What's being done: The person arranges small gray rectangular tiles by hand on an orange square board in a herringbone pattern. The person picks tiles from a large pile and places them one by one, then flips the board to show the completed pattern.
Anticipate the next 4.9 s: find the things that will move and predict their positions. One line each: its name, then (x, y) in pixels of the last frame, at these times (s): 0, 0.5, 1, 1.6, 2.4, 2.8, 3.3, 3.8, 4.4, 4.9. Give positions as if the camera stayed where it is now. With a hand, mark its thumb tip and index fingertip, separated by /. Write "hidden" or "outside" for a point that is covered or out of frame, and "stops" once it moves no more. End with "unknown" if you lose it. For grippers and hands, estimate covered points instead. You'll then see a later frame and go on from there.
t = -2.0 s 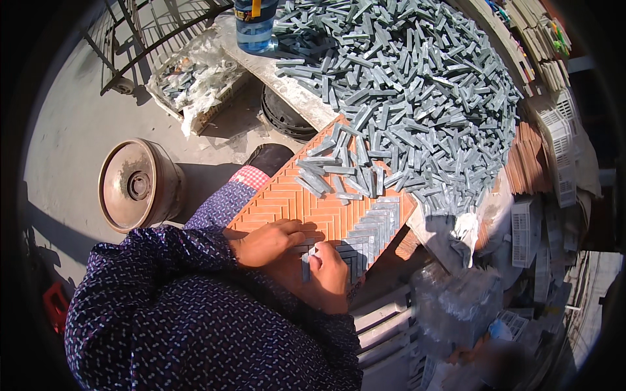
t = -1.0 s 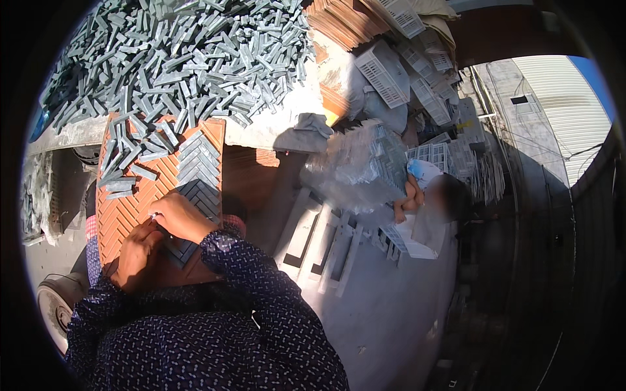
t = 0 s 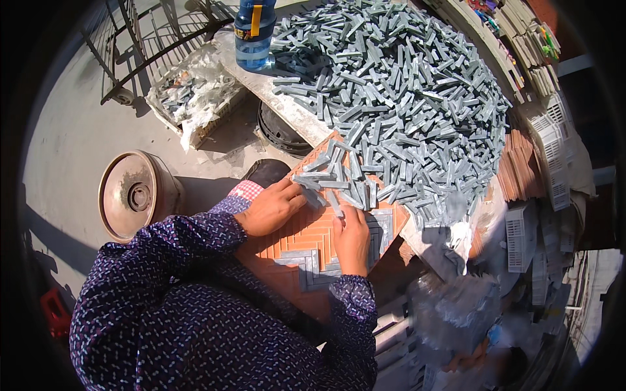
small gray tile: (335, 204) (319, 247) (319, 251) (320, 256) stops
small gray tile: (311, 198) (304, 221) (306, 242) (308, 246) hidden hidden hidden hidden hidden hidden
small gray tile: (307, 183) (307, 183) (307, 183) (307, 183) (307, 183) (312, 198) (307, 203) (302, 208) stops
small gray tile: hidden (349, 197) (349, 197) (349, 197) (349, 197) (349, 197) (353, 192) (329, 233) stops
left hand: (296, 208)/(301, 199) (292, 222)/(292, 215) (296, 245)/(299, 238) (294, 253)/(305, 241) (299, 237)/(313, 223) (298, 198)/(308, 187) (304, 202)/(306, 195) (302, 239)/(304, 232) (308, 239)/(317, 229) (304, 245)/(315, 230)
right hand: (335, 219)/(339, 210) (319, 255)/(328, 242) (322, 256)/(323, 242) (339, 233)/(341, 223) (326, 232)/(329, 223) (329, 242)/(331, 234) (342, 200)/(351, 198) (329, 246)/(339, 236) (336, 239)/(338, 226) (348, 229)/(350, 220)

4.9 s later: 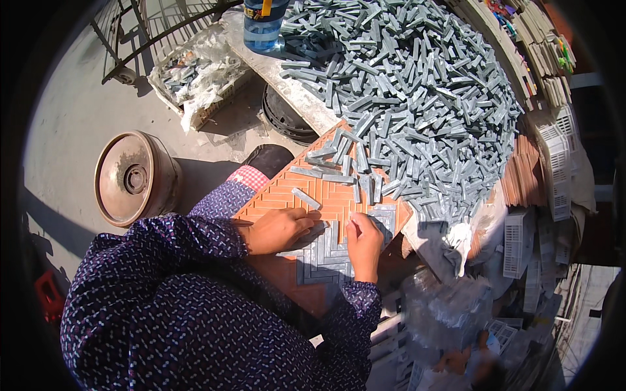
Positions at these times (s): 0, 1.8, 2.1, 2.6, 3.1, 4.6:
small gray tile: (357, 192) (345, 222) (343, 221) (341, 218) hidden hidden
small gray tile: hidden (369, 189) (369, 189) (369, 189) (376, 189) (319, 229)
left hand: (305, 235)/(317, 221) (310, 229)/(313, 221) (313, 228)/(316, 219) (309, 227)/(314, 217) (329, 193)/(336, 185) (298, 230)/(307, 215)
right hand: (351, 222)/(353, 213) (345, 224)/(346, 211) (347, 224)/(348, 211) (342, 218)/(345, 212) (370, 195)/(377, 188) (320, 227)/(322, 225)

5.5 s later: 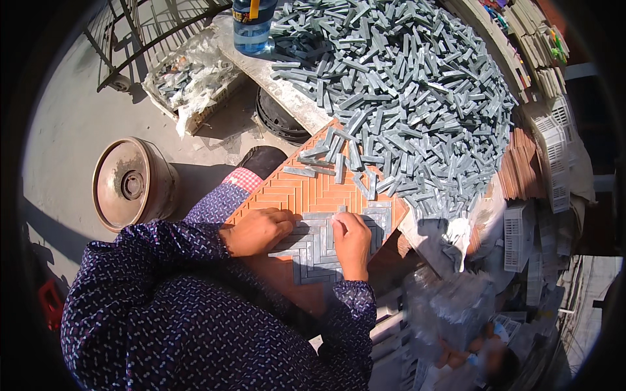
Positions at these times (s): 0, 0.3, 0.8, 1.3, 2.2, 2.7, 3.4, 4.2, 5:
small gray tile: (361, 187) (362, 184) (358, 201) (351, 206) hidden hidden hidden hidden hidden
small gray tile: (339, 168) (342, 161) (340, 182) (338, 201) hidden hidden hidden hidden hidden
small gray tile: (372, 186) (372, 186) (372, 186) (372, 186) (354, 194) (364, 190) (373, 200) hidden hidden
small gray tile: hidden hidden hidden (385, 184) (385, 184) (385, 184) (385, 184) (345, 189) hidden
left hand: (288, 233)/(289, 228) (336, 189)/(335, 176) (345, 177)/(343, 163) (321, 207)/(330, 198) (326, 197)/(326, 192) (351, 168)/(354, 159) (321, 204)/(335, 193) (301, 185)/(306, 178) (340, 195)/(355, 188)
right hand: (338, 219)/(340, 215) (364, 190)/(370, 184) (350, 205)/(359, 189) (348, 213)/(354, 197) (355, 206)/(363, 191) (362, 198)/(368, 185) (374, 204)/(378, 196) (355, 191)/(354, 180) (371, 184)/(374, 173)

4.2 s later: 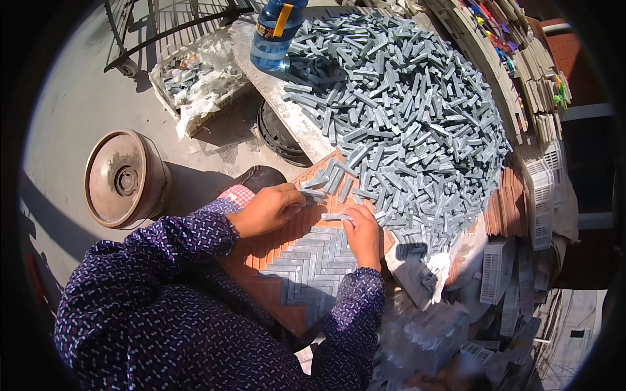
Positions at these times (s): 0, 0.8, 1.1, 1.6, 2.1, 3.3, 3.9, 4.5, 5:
small gray tile: hidden (357, 204) (359, 208) (353, 224) hidden hidden hidden hidden hidden
left hand: (296, 211)/(301, 204) (330, 222)/(345, 217) (327, 223)/(342, 218) (332, 215)/(337, 206) (339, 207)/(343, 196) (337, 206)/(347, 195) (330, 211)/(338, 201) (335, 205)/(349, 203) (343, 213)/(352, 206)
right hand: (344, 220)/(345, 209) (360, 215)/(364, 204) (359, 216)/(362, 206) (349, 224)/(355, 214) (372, 250)/(375, 244) (351, 305)/(352, 299) (351, 306)/(354, 301) (372, 222)/(382, 219) (361, 221)/(370, 214)

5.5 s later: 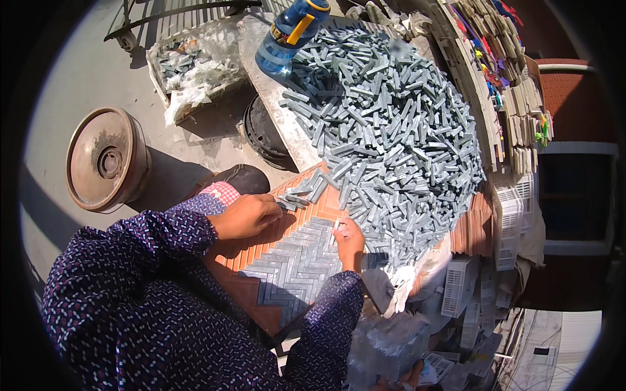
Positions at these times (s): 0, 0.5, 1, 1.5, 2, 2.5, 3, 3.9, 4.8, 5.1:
small gray tile: (286, 203) (286, 203) (286, 203) (286, 203) (286, 203) (286, 203) (283, 204) (266, 213) (230, 240) (234, 241)
small gray tile: hidden hidden hidden hidden hidden hidden hidden (306, 222) (239, 257) (240, 254)
left hand: (275, 220)/(279, 215) (278, 231)/(281, 226) (273, 229)/(276, 224) (268, 225)/(271, 221) (267, 228)/(272, 222) (265, 226)/(269, 221) (263, 215)/(265, 210) (250, 216)/(256, 207) (218, 246)/(221, 237) (222, 244)/(224, 237)
right hand: (331, 231)/(339, 220) (337, 234)/(342, 227) (351, 239)/(353, 240) (342, 237)/(350, 234) (334, 223)/(334, 215) (331, 220)/(330, 214) (348, 217)/(345, 212) (297, 227)/(312, 221) (229, 264)/(242, 248) (232, 259)/(244, 250)

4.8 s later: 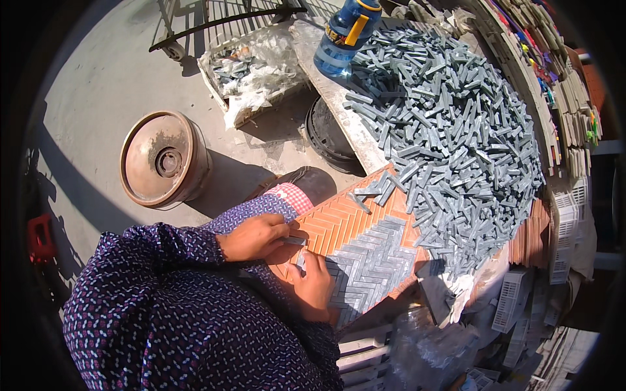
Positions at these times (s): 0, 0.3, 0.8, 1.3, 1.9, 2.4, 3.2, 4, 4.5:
small gray tile: (359, 202) (359, 202) (358, 200) (316, 243) (309, 251) stops
small gray tile: (367, 192) (367, 192) (367, 192) (370, 185) (298, 232) (304, 236) hidden hidden hidden
small gray tile: hidden hidden hidden hidden (367, 190) (367, 190) (332, 218) (312, 229) (311, 230)
left hand: (281, 246)/(284, 237) (285, 244)/(287, 237) (300, 238)/(302, 225) (358, 194)/(364, 184) (286, 235)/(290, 227) (290, 238)/(295, 232) (330, 224)/(332, 224) (305, 229)/(317, 223) (301, 232)/(314, 223)
right hand: (291, 264)/(305, 249) (293, 259)/(307, 251) (355, 214)/(364, 206) (317, 243)/(323, 243) (307, 254)/(313, 237) (341, 243)/(345, 230) (324, 234)/(337, 226) (379, 193)/(386, 192) (373, 202)/(380, 198)

